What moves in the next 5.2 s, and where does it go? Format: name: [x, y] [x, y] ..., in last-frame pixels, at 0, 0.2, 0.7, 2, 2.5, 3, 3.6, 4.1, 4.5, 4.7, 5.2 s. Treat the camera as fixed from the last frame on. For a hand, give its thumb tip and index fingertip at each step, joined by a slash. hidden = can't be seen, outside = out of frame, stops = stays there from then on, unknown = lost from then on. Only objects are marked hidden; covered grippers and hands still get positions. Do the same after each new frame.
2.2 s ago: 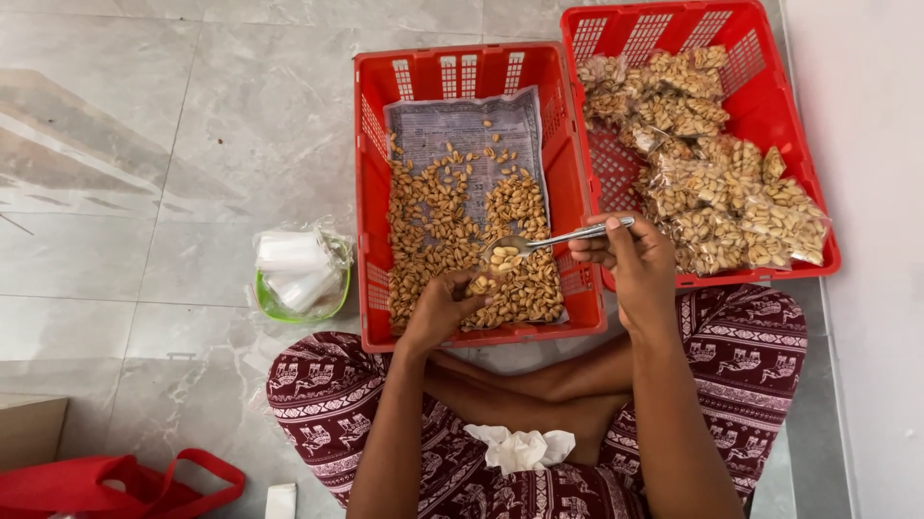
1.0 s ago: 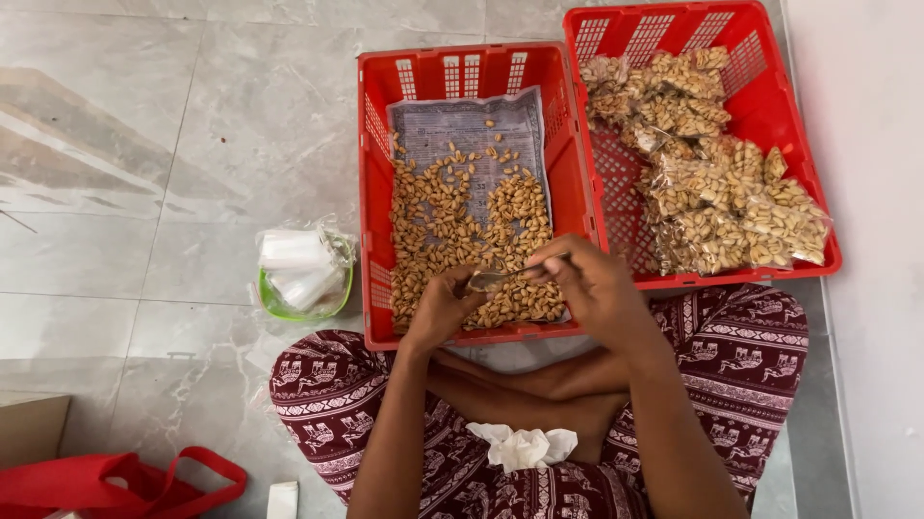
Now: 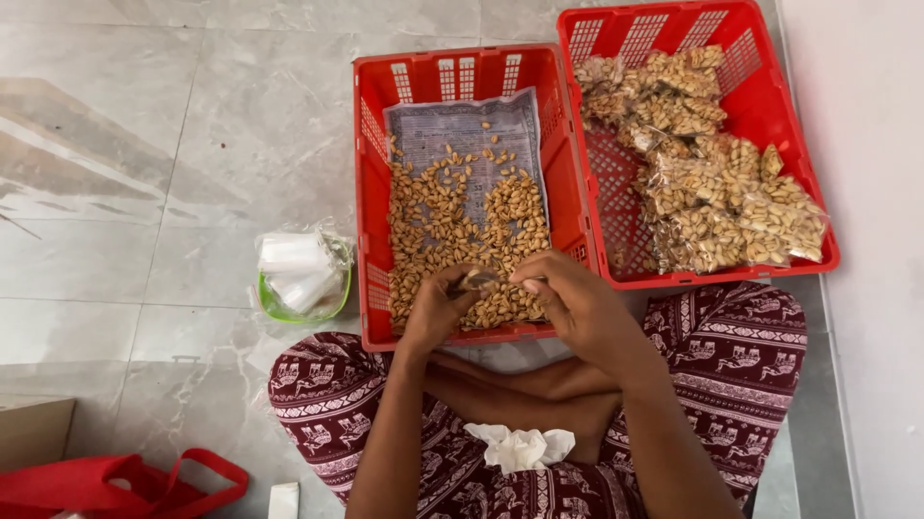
metal spoon: [511, 280] [513, 276] [502, 279] hidden hidden hidden [549, 316] stops
small clear plastic bag: [476, 284] [478, 282] [477, 284] [470, 276] [482, 285] [485, 292] [562, 241] [651, 205] hidden hidden hidden
left hand: [492, 290]/[490, 264] [491, 289]/[490, 266] [484, 292]/[486, 271] [469, 261]/[483, 265] [484, 266]/[497, 277] [485, 271]/[498, 283] [464, 264]/[486, 253] [469, 263]/[480, 256] stops
right hand: [533, 280]/[516, 287] [535, 281]/[517, 283] [520, 286]/[504, 282] [547, 337]/[559, 334] [506, 289]/[500, 262] [498, 281]/[496, 277] [592, 235]/[586, 236] [668, 203]/[664, 203] [629, 227]/[632, 228] [619, 233]/[623, 233] [611, 234]/[616, 234]

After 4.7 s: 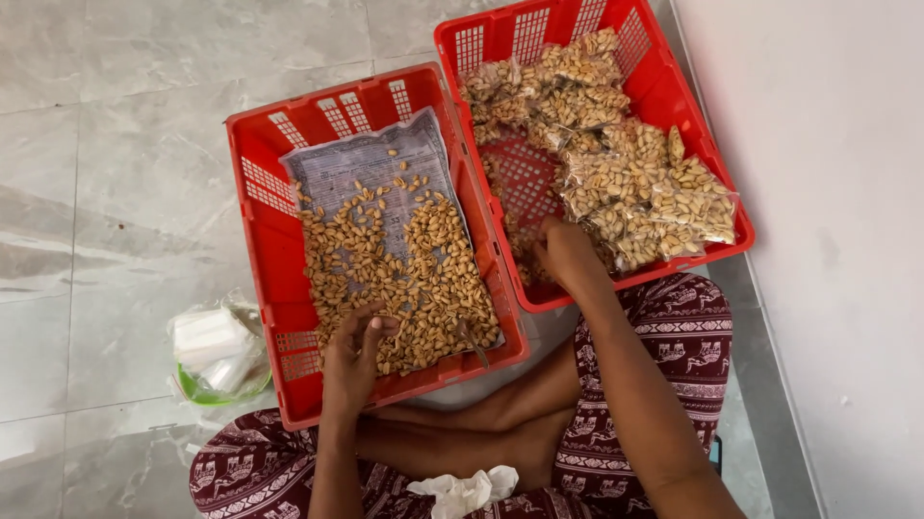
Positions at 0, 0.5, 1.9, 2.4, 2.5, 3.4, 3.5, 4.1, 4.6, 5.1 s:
small clear plastic bag: hidden hidden hidden hidden [196, 449] [245, 355] [296, 327] [379, 329] [398, 336] [390, 332]
left hand: [373, 322]/[381, 304] [375, 322]/[384, 304] [188, 384]/[196, 363] [222, 441]/[186, 438] [219, 438]/[199, 440] [255, 344]/[253, 335] [322, 325]/[321, 317] [402, 328]/[396, 320] [399, 327]/[390, 327] [389, 325]/[382, 326]
right hand: [533, 246]/[539, 244] [526, 248]/[533, 246] [538, 235]/[540, 229] [537, 231]/[539, 229] [543, 229]/[545, 227] [475, 321]/[457, 319] [414, 336]/[410, 312] [401, 324]/[396, 317] [407, 321]/[401, 318] [401, 331]/[390, 316]

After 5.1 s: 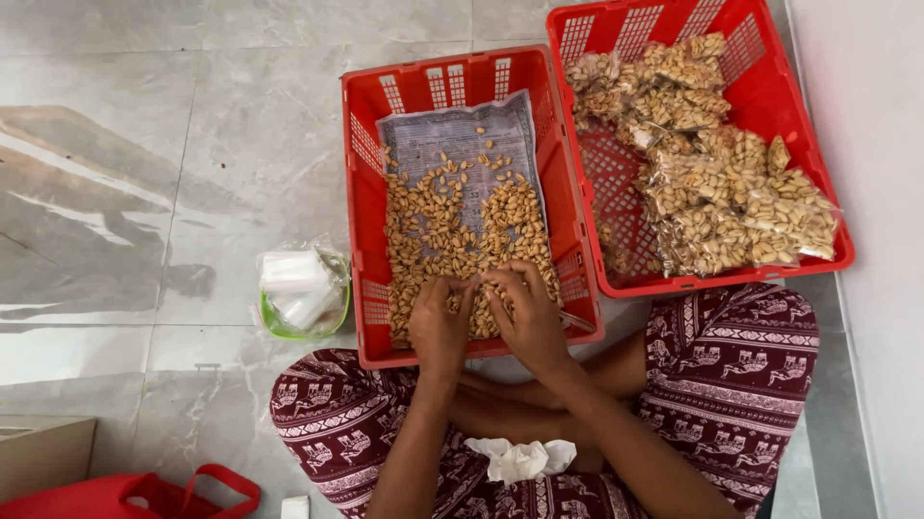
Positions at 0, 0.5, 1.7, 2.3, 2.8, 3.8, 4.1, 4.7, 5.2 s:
left hand: [470, 285]/[464, 284] [474, 288]/[473, 287] [481, 294]/[481, 289] [476, 294]/[476, 285] [470, 300]/[470, 281] [479, 300]/[486, 284] [486, 298]/[486, 283] [486, 300]/[485, 284] [489, 305]/[495, 277]
right hand: [490, 287]/[483, 271] [490, 292]/[485, 284] [498, 293]/[499, 291] [502, 292]/[499, 283] [494, 296]/[492, 284] [489, 310]/[480, 301] [493, 307]/[484, 291] [494, 305]/[486, 289] [490, 300]/[490, 301]

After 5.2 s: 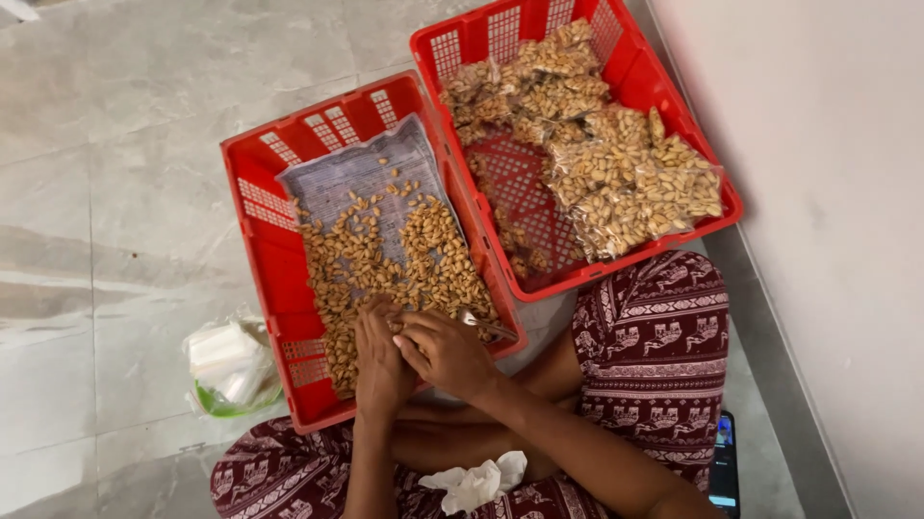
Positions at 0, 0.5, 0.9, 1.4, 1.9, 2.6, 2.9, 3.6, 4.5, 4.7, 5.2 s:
metal spoon: [488, 326] [488, 326] [488, 326] [488, 326] [488, 326] [469, 319] [470, 317] [439, 335] [437, 320] stops
small clear plastic bag: hidden [390, 338] [385, 343] [382, 341] [383, 332] [365, 329] [366, 335] [364, 332] [387, 325] stops
left hand: [406, 338]/[400, 311] [402, 345]/[401, 302] [400, 341]/[400, 306] [405, 338]/[396, 314] [398, 335]/[390, 313] [362, 324]/[372, 312] [373, 324]/[378, 319] [359, 324]/[361, 307] [376, 322]/[370, 317] [381, 320]/[374, 317] [388, 323]/[384, 310]
right hand: [392, 338]/[399, 337] [390, 338]/[382, 322] [385, 345]/[382, 333] [389, 347]/[376, 336] [425, 318]/[418, 308] [480, 328]/[486, 336] [482, 318]/[495, 329] [440, 336]/[431, 339] [444, 330]/[445, 323] [448, 331]/[446, 320] [445, 333]/[438, 323]

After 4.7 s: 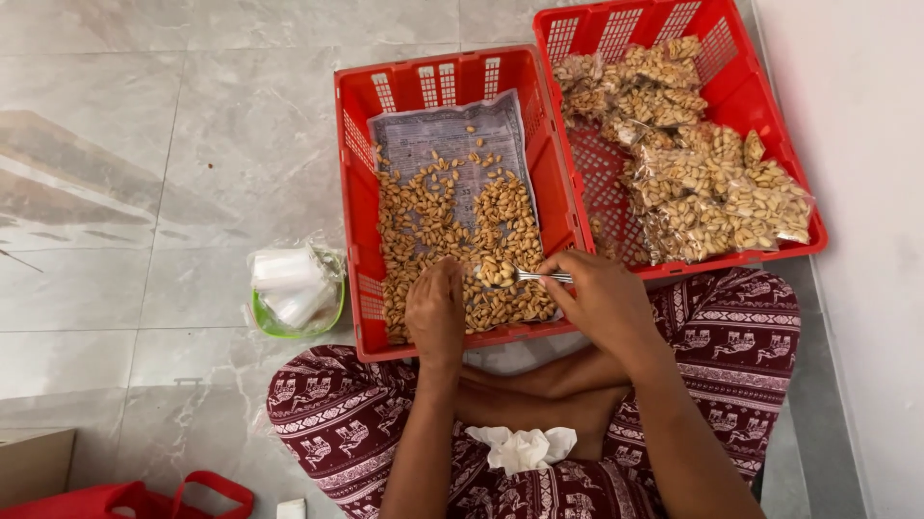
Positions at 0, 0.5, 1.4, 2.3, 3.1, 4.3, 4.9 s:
metal spoon: [536, 275] [526, 280] [520, 255] [507, 277] [552, 260] [526, 292] [519, 299]
left hand: [458, 272]/[452, 267] [467, 276]/[468, 261] [492, 297]/[480, 251] [490, 293]/[486, 275] [486, 289]/[485, 272] [488, 289]/[486, 269] [478, 280]/[474, 260]
right hand: [545, 287]/[543, 277] [537, 289]/[530, 280] [548, 257]/[530, 247] [525, 271]/[509, 268] [569, 249]/[554, 244] [527, 289]/[517, 285] [520, 288]/[508, 293]

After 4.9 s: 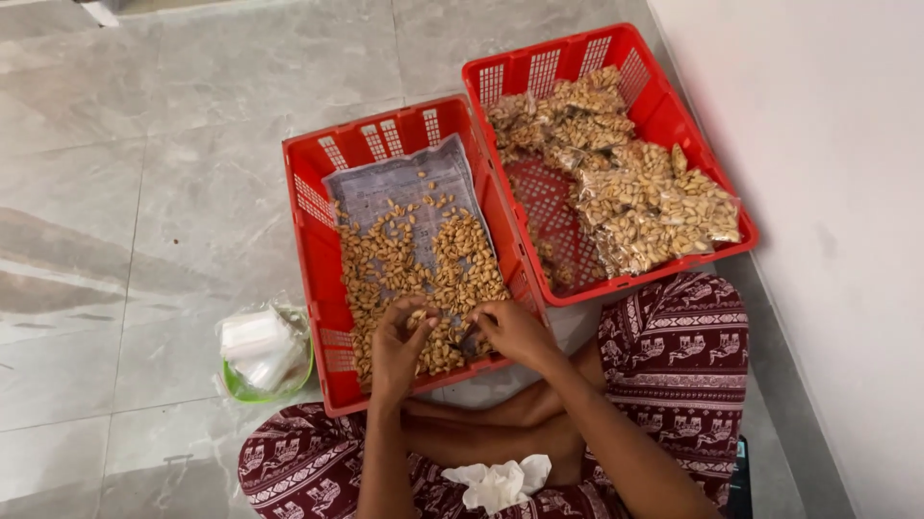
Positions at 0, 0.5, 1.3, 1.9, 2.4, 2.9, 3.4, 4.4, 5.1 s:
metal spoon: [471, 330] [476, 323] [476, 323] [479, 317] [499, 286] [472, 274] [438, 293] [432, 283] [465, 268]
small clear plastic bag: [420, 319] [420, 316] [417, 318] [409, 316] [414, 318] [428, 319] [421, 324] [433, 320] [442, 319]
left hand: [433, 317]/[428, 298] [430, 314]/[423, 294] [426, 317]/[423, 297] [420, 314]/[412, 290] [424, 316]/[424, 300] [439, 327]/[438, 310] [446, 321]/[418, 340] [452, 334]/[435, 293] [450, 340]/[444, 309]
right hand: [471, 320]/[463, 326] [480, 304]/[473, 309] [483, 307]/[473, 312] [489, 298]/[476, 305] [548, 257]/[530, 258] [517, 244]/[499, 250] [459, 256]/[450, 267] [448, 253]/[438, 270] [496, 230]/[478, 231]

